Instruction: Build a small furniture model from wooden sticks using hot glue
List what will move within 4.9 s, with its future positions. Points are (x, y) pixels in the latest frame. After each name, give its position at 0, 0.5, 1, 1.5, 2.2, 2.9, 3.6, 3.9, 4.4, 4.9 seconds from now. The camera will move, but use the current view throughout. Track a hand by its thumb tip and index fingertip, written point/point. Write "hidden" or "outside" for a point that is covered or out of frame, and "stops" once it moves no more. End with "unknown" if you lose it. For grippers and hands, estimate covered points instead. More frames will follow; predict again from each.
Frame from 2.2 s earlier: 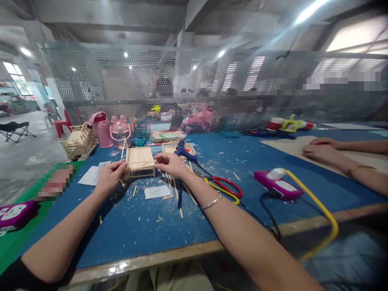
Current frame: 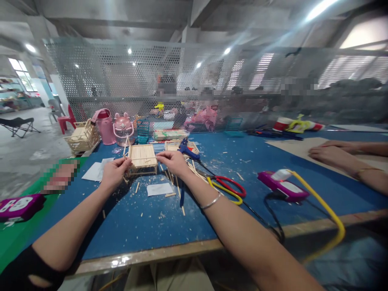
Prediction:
thin wooden stick: (144, 158) (141, 158) (142, 158) (143, 159) (143, 159) (143, 159) (143, 158) (144, 159) (155, 156) (169, 166)
left hand: (133, 159)/(133, 164) (127, 160)/(126, 160) (130, 162)/(129, 161) (129, 161)/(130, 161) (129, 161)/(130, 160) (129, 161)/(130, 162) (131, 161)/(130, 161) (132, 161)/(132, 164) (144, 164)/(145, 164) (169, 169)/(171, 179)
right hand: (158, 158)/(154, 158) (157, 158)/(154, 158) (158, 158)/(154, 158) (158, 159)/(154, 158) (157, 159)/(153, 158) (158, 160)/(156, 158) (158, 158)/(155, 159) (159, 157)/(156, 158) (166, 149)/(163, 152) (180, 136)/(176, 157)

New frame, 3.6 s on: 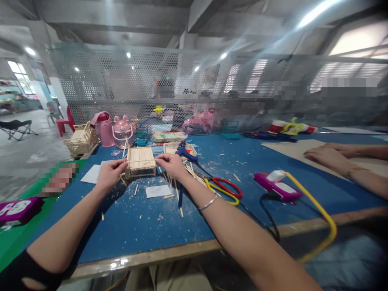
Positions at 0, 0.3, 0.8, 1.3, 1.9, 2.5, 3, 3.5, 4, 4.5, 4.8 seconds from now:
thin wooden stick: (142, 160) (143, 161) (154, 158) (167, 167) (165, 186) hidden hidden hidden hidden hidden hidden
left hand: (129, 162)/(129, 163) (131, 163)/(131, 166) (143, 166)/(143, 165) (167, 171)/(169, 180) (161, 190)/(163, 190) (160, 190)/(158, 195) stops
right hand: (157, 160)/(154, 161) (158, 159)/(155, 160) (164, 151)/(162, 154) (178, 138)/(174, 159) (166, 153)/(172, 170) (166, 154)/(167, 172) (169, 155)/(168, 172) (171, 154)/(169, 171) (169, 155)/(169, 172) (166, 155)/(166, 172) (165, 157)/(167, 173)

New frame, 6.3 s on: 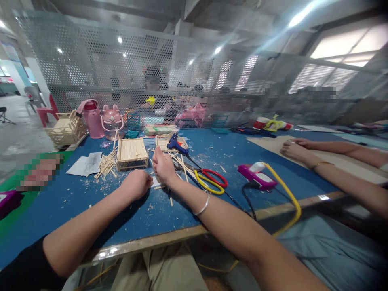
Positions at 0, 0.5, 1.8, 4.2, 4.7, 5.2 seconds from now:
left hand: (151, 181)/(150, 185) (151, 181)/(150, 186) (151, 181)/(150, 185) (149, 180)/(147, 187) (156, 176)/(154, 183) (154, 179)/(156, 178)
right hand: (157, 145)/(157, 162) (156, 145)/(156, 162) (155, 144)/(157, 163) (158, 145)/(158, 164) (170, 139)/(169, 159) (167, 137)/(170, 158)

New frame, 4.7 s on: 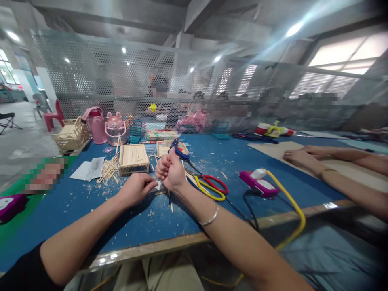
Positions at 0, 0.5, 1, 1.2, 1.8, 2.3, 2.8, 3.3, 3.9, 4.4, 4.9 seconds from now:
right hand: (170, 145)/(169, 165) (167, 144)/(170, 164) (162, 149)/(163, 168) (160, 149)/(163, 167) (166, 146)/(168, 164) (160, 149)/(163, 166) (158, 149)/(160, 166) (160, 150)/(161, 166) (167, 147)/(167, 164) (161, 150)/(162, 167) (161, 150)/(161, 167)

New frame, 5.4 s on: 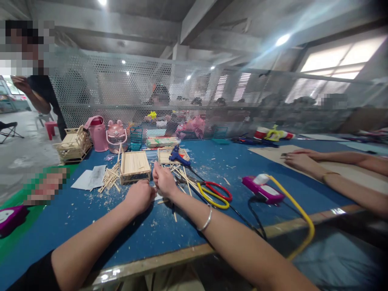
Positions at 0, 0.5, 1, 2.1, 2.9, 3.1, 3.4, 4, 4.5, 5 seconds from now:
thin wooden stick: hidden (159, 185) (160, 181) (136, 161) (133, 165) stops
left hand: (153, 192)/(150, 199) (156, 193)/(158, 187) (157, 182)/(156, 189) (116, 163)/(116, 160) (125, 168)/(124, 169) stops
right hand: (155, 161)/(158, 179) (173, 152)/(174, 170) (174, 151)/(176, 166) (151, 160)/(148, 162) (146, 166)/(142, 166) (145, 166)/(142, 167) (149, 169)/(148, 163) (151, 164)/(149, 167) stops

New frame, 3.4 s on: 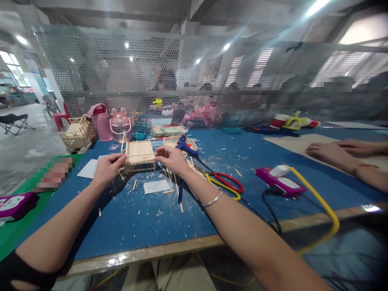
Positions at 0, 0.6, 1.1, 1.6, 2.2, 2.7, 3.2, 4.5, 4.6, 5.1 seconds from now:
thin wooden stick: (141, 155) (140, 155) (141, 154) (140, 155) (140, 155) (141, 155) (140, 155) (153, 166) (155, 169) (162, 180)
left hand: (128, 156)/(128, 157) (128, 159)/(128, 156) (126, 157)/(127, 157) (127, 159)/(127, 157) (129, 156)/(128, 156) (130, 156)/(130, 158) (129, 156)/(128, 157) (146, 170)/(147, 174) (150, 169)/(150, 172) (158, 187)/(160, 189)
right hand: (154, 158)/(153, 152) (156, 153)/(154, 156) (157, 157)/(154, 154) (156, 154)/(153, 155) (155, 155)/(152, 155) (155, 157)/(152, 155) (156, 159)/(151, 155) (157, 167)/(148, 162) (156, 173)/(142, 156) (164, 150)/(166, 165)

